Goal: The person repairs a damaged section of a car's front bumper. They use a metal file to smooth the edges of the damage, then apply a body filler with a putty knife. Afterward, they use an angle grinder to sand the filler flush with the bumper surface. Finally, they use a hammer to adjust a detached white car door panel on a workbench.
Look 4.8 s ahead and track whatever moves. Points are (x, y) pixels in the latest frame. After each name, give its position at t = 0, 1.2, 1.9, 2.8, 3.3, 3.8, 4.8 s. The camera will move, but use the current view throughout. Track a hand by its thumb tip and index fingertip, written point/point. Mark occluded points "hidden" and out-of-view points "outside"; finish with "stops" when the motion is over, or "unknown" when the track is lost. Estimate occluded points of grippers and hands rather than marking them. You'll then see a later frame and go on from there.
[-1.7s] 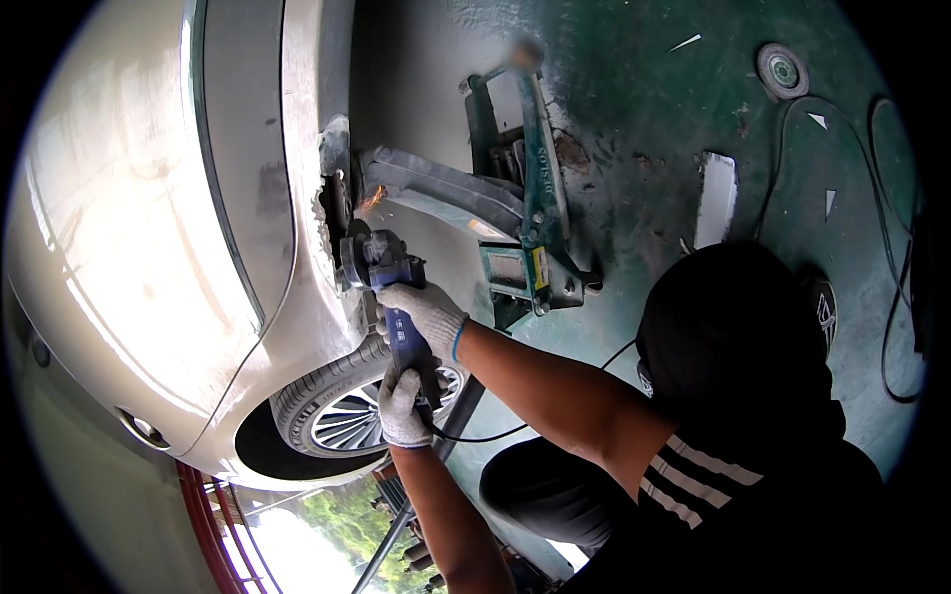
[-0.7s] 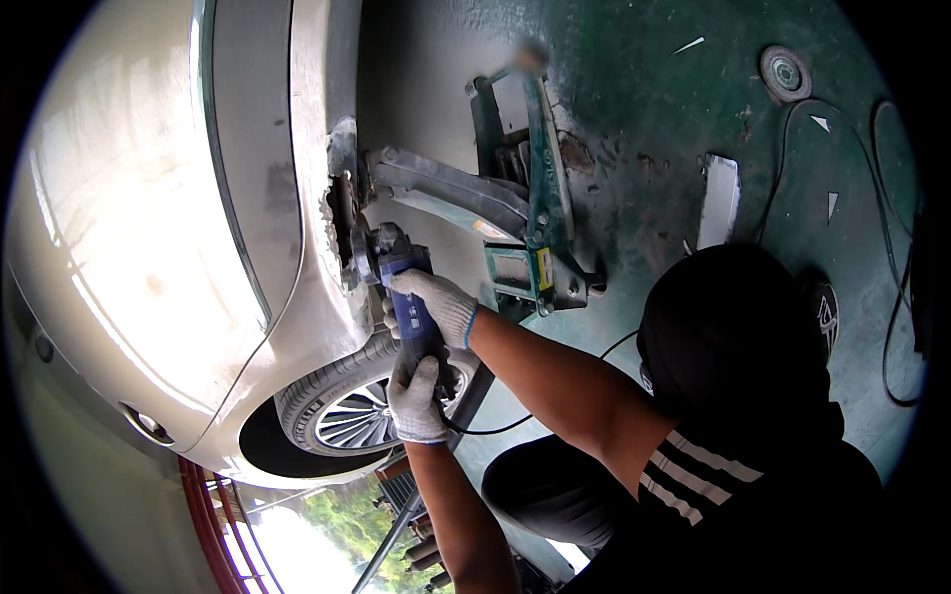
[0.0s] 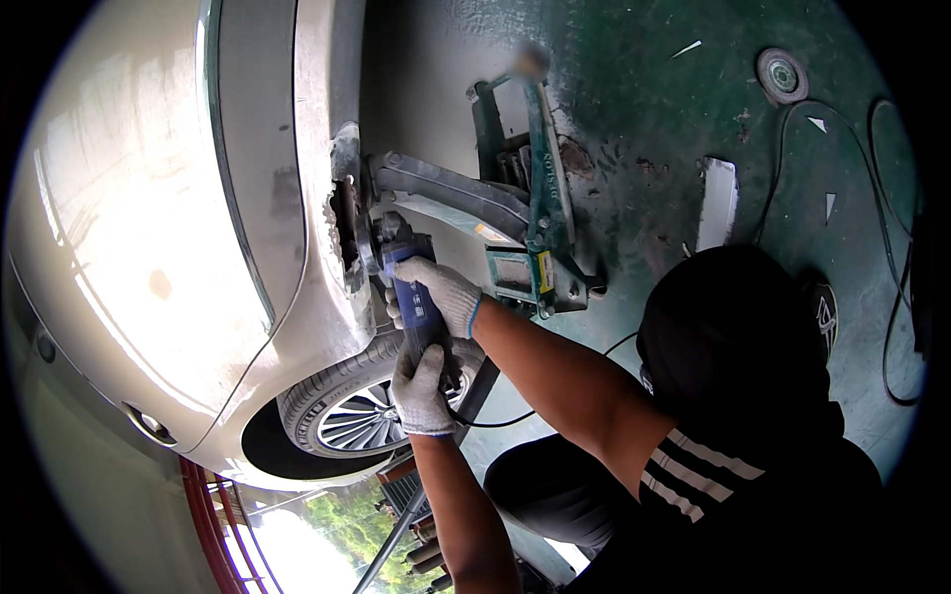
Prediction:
blue angle grinder: (410, 288) (410, 281) (419, 273) (420, 271) (418, 317) (416, 335) (409, 331)
left hand: (433, 346)/(434, 337) (426, 347)/(434, 331) (446, 329)/(447, 317) (447, 326)/(448, 314) (440, 371)/(447, 359) (433, 391)/(440, 373) (420, 393)/(434, 375)
right hand: (397, 270)/(392, 284) (393, 266)/(389, 274) (401, 253)/(397, 269) (404, 252)/(397, 266) (401, 305)/(401, 313) (397, 327)/(399, 324) (392, 324)/(393, 319)

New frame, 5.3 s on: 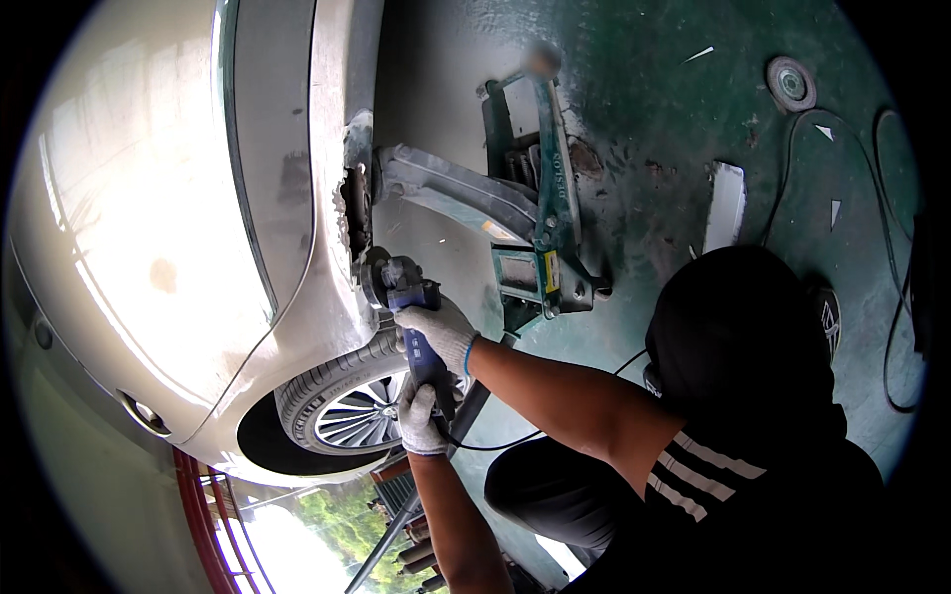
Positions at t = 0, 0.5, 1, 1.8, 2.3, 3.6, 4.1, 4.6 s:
blue angle grinder: (416, 325) (411, 309) (413, 292) (417, 263) (423, 241) (447, 317) (445, 244) (410, 248)
left hand: (426, 388)/(438, 369) (423, 375)/(432, 357) (423, 359)/(430, 343) (434, 331)/(434, 310) (438, 317)/(444, 294) (466, 362)/(480, 344) (445, 266)/(457, 227) (396, 269)/(415, 226)
right hand: (397, 315)/(399, 314) (396, 298)/(396, 302) (397, 281)/(394, 287) (402, 246)/(397, 254) (407, 226)/(405, 238) (434, 308)/(440, 315) (476, 261)/(471, 201) (440, 256)/(427, 200)

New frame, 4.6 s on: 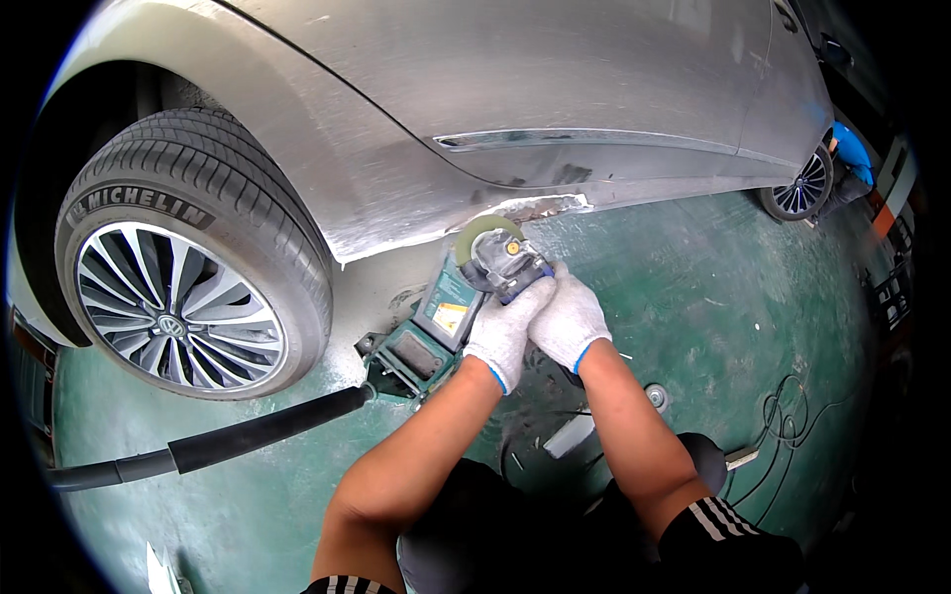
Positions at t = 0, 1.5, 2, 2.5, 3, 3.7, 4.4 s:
blue angle grinder: (517, 276) (575, 252) (615, 251) (619, 330) (607, 354) (624, 354) (612, 342)
left hand: (548, 283)/(546, 275) (590, 265)/(585, 264) (620, 267)/(610, 266) (609, 357)/(574, 337) (574, 407)/(577, 350) (560, 395)/(548, 373) (582, 409)/(567, 384)
right hand: (532, 303)/(552, 273) (565, 280)/(585, 262) (593, 276)/(606, 267) (580, 321)/(573, 323) (597, 323)/(578, 333) (554, 347)/(548, 353) (571, 358)/(567, 365)

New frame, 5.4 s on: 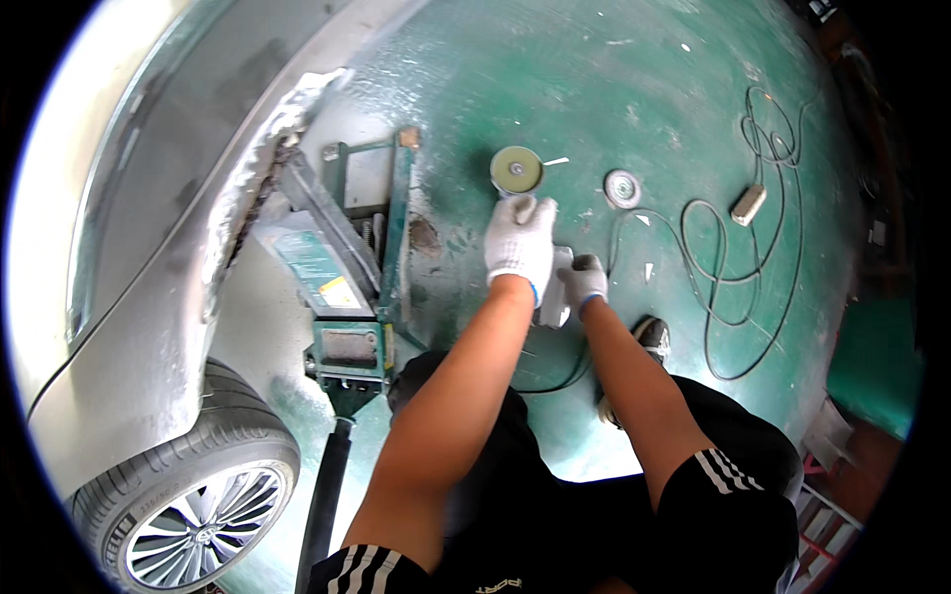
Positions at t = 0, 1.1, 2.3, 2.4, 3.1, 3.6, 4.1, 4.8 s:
small white sheet-metal patch: (556, 288) (232, 214) (234, 209) (236, 206) (240, 206) (232, 242) (433, 157) (586, 228)
left hand: (539, 205)/(523, 204) (212, 255)/(239, 213) (231, 228)/(241, 219) (232, 234)/(236, 224) (225, 251)/(238, 236) (244, 247)/(249, 236) (350, 177)/(380, 153) (545, 215)/(542, 215)
right hand: (552, 271)/(565, 261) (288, 160)/(301, 167) (271, 153)/(280, 163) (267, 156)/(277, 170) (237, 187)/(247, 207) (262, 185)/(263, 192) (430, 185)/(418, 173) (576, 210)/(575, 214)

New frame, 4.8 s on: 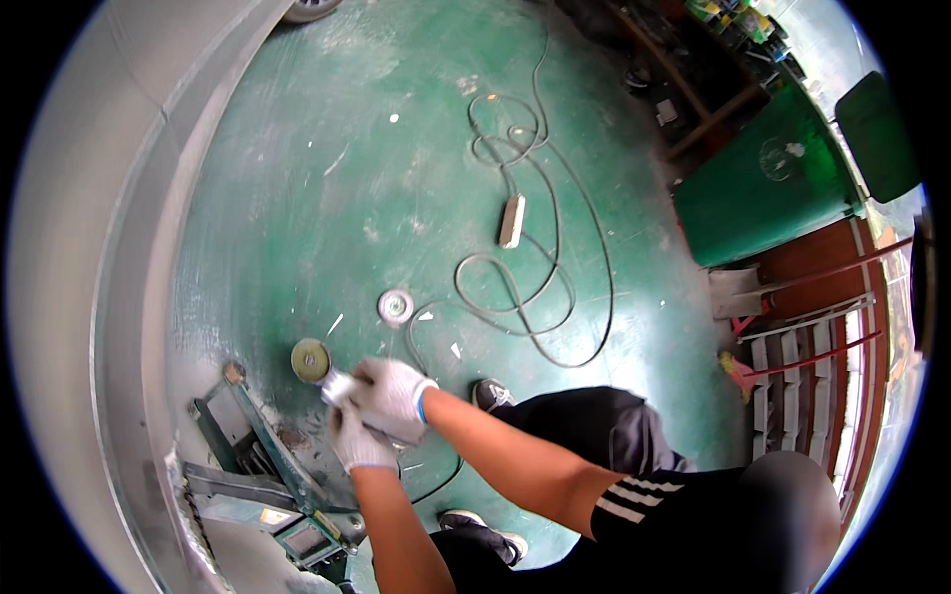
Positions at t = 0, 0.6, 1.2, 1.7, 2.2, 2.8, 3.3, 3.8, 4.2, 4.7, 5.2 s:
small white sheet-metal patch: (361, 404) outside hidden hidden hidden hidden hidden hidden hidden hidden hidden
left hand: (341, 395)/(343, 387) outside/(466, 576) unknown
right hand: (351, 390)/(359, 381) outside/(495, 587) unknown

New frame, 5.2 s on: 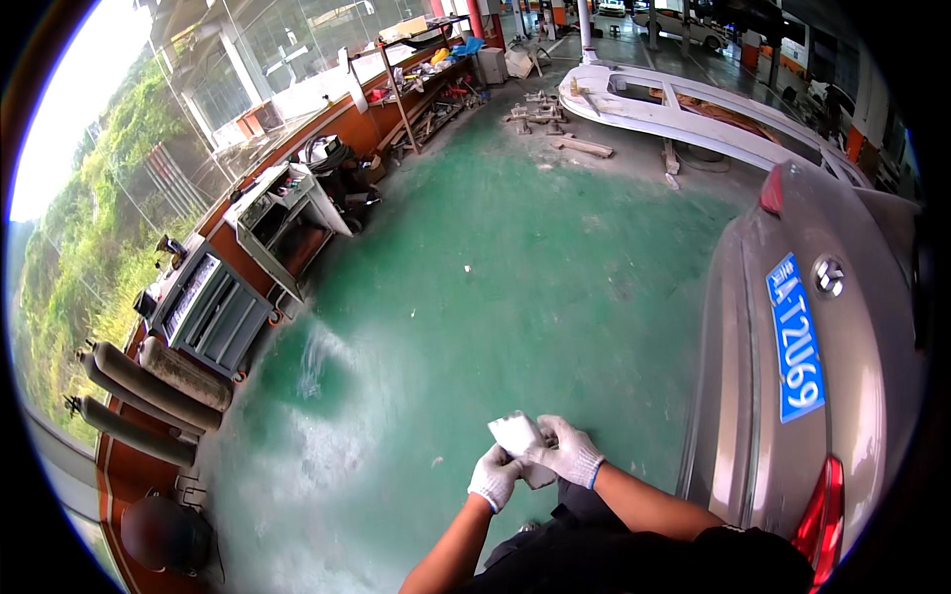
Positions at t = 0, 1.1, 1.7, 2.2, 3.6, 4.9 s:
small white sheet-metal patch: (522, 445) (494, 179) (459, 124) (458, 99) (449, 70) (447, 68)
left hand: (525, 456)/(521, 443) (498, 189)/(501, 191) (464, 120)/(463, 124) (458, 89)/(463, 95) (450, 66)/(449, 65) (453, 63)/(449, 66)
right hand: (527, 451)/(536, 430) (497, 184)/(502, 185) (468, 126)/(466, 130) (463, 103)/(466, 109) (450, 74)/(450, 77) (452, 68)/(450, 71)

